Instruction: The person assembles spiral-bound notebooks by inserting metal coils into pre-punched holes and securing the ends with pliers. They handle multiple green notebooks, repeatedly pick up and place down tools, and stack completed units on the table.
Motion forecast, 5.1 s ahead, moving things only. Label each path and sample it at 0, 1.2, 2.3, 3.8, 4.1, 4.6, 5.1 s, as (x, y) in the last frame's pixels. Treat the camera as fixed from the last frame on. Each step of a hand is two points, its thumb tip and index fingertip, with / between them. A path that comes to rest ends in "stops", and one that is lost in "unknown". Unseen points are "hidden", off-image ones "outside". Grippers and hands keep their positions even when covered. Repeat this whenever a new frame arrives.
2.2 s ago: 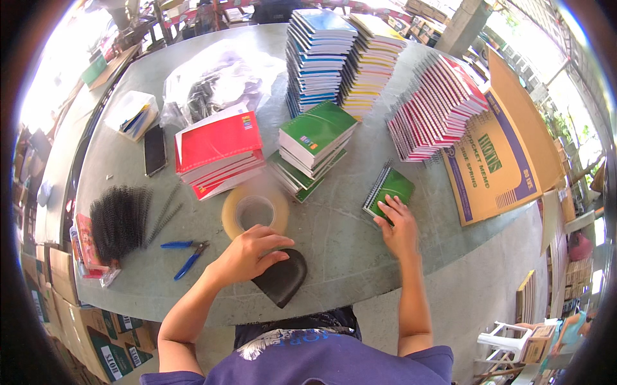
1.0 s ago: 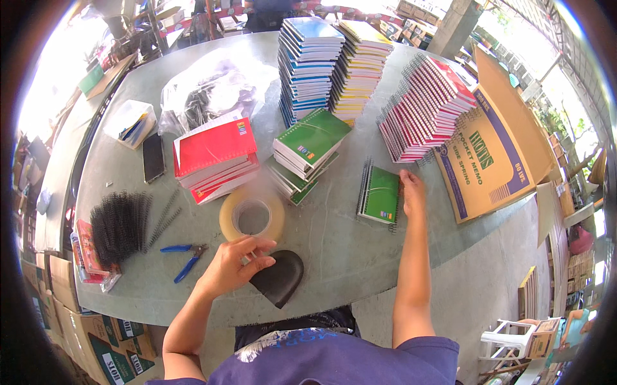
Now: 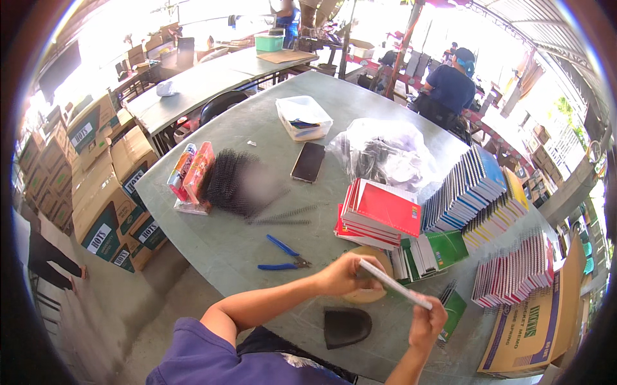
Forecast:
green notebook: (395, 284) (372, 266) (369, 272) (376, 266) (375, 277) (376, 274) (382, 270)
black spiral coil: (285, 214) (290, 206) (331, 257) (336, 244) (335, 254) (341, 249) (359, 256)
black rounded rubber pad: (346, 327) (346, 327) (346, 327) (341, 329) (344, 284) (342, 292) (360, 289)
left hand: (377, 290)/(388, 265) (268, 214)/(264, 211) (338, 263)/(342, 256) (346, 319)/(359, 301) (341, 271)/(356, 265) (340, 275)/(355, 267) (353, 275)/(368, 268)
right hand: (420, 306)/(423, 296) (370, 263)/(371, 258) (361, 268)/(360, 260) (393, 273)/(396, 264) (386, 279)/(388, 270) (383, 279)/(384, 272) (382, 281)/(388, 268)

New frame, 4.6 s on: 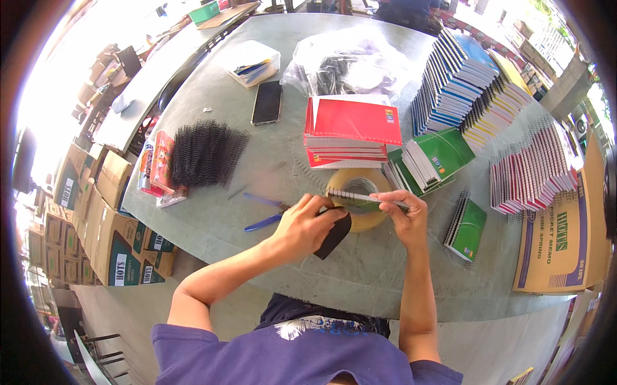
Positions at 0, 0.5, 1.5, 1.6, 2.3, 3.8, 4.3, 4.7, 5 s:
green notebook: (366, 202) (368, 197) (361, 205) (357, 206) (372, 206) (465, 227) (470, 228) stops
green notebook: hidden hidden hidden hidden hidden (446, 152) (455, 165) (376, 207) (368, 202)
black spiral coil: (320, 183) (342, 186) (350, 200) (347, 201) (353, 197) (474, 239) (477, 238) stops
black rounded rubber pad: (333, 234) (351, 226) (367, 249) (357, 276) stops
left hand: (326, 214)/(338, 201) (339, 211)/(353, 198) (364, 238)/(377, 227) (361, 261)/(371, 249) (389, 224)/(400, 211) (390, 240)/(401, 229) (368, 242)/(374, 222) (363, 213)/(366, 201) (356, 209)/(359, 197)
right hand: (380, 205)/(379, 197) (378, 208)/(381, 191) (371, 217)/(364, 200) (368, 218)/(363, 201) (382, 217)/(380, 206) (476, 234)/(486, 226) (456, 192)/(456, 177) (402, 221)/(407, 209) (379, 201)/(389, 191)

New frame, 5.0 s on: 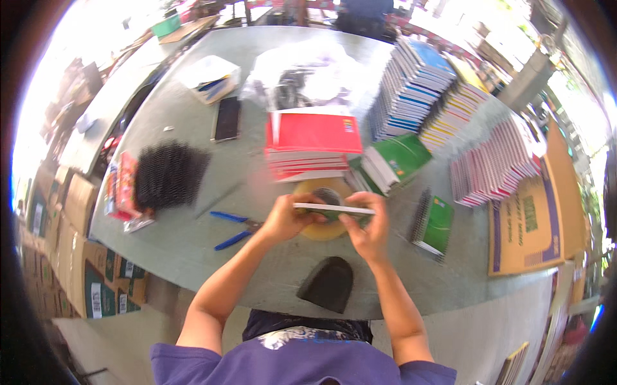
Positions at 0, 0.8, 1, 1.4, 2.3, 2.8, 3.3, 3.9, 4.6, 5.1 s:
green notebook: (334, 211) (322, 206) (324, 205) (326, 205) (324, 204) (321, 204) (318, 207) (337, 214) (339, 221) (341, 223)
black spiral coil: (219, 199) (250, 200) (276, 206) (279, 205) (269, 200) (260, 190) (267, 195) (296, 200) (299, 218) (303, 218)
black rounded rubber pad: (327, 285) (327, 285) (327, 285) (327, 285) (327, 285) (327, 285) (327, 285) (299, 212) (304, 268) (304, 268)
blue-handled pliers: (239, 228) (239, 228) (239, 228) (239, 228) (256, 247) (277, 211) (250, 232) hidden hidden hidden
left hand: (322, 219)/(323, 207) (256, 205)/(258, 198) (281, 210)/(283, 203) (287, 206)/(284, 197) (245, 256)/(252, 234) (266, 226)/(260, 207) (280, 254)/(269, 234) (281, 208)/(288, 191) (288, 221)/(292, 214) (297, 220)/(295, 205)
right hand: (343, 209)/(353, 198) (314, 206)/(314, 198) (312, 206)/(309, 195) (308, 210)/(302, 200) (296, 202)/(306, 190) (299, 204)/(301, 193) (332, 210)/(334, 197) (340, 218)/(340, 206) (341, 229)/(337, 218) (347, 227)/(345, 214)

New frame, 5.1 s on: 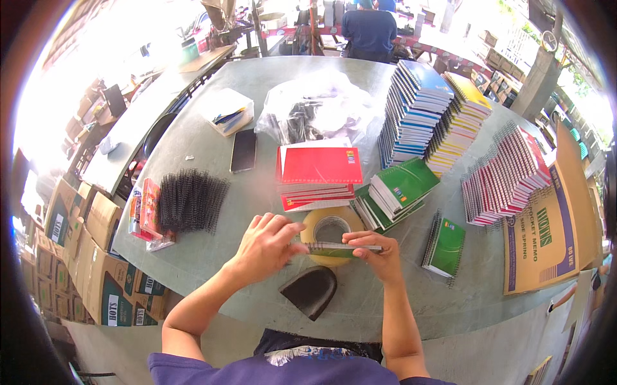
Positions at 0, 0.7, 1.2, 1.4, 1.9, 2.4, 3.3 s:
green notebook: (342, 250) (338, 249) (338, 247) (335, 245) (344, 247) (333, 245) (323, 241)
black spiral coil: (307, 245) (277, 236) (286, 233) (284, 232) (314, 238) (279, 235) (296, 240)
black rounded rubber pad: (309, 292) (309, 292) (309, 292) (314, 293) (308, 254) (314, 290) (310, 293)
left hand: (302, 248)/(299, 233) (310, 246)/(307, 237) (311, 243)/(307, 234) (321, 284)/(318, 268) (289, 244)/(295, 235) (313, 272)/(315, 258) (288, 247)/(284, 233)
right hand: (350, 254)/(348, 242) (343, 254)/(342, 242) (344, 252)/(345, 242) (346, 247)/(345, 239) (346, 244)/(345, 238) (346, 252)/(340, 235) (313, 248)/(313, 239)

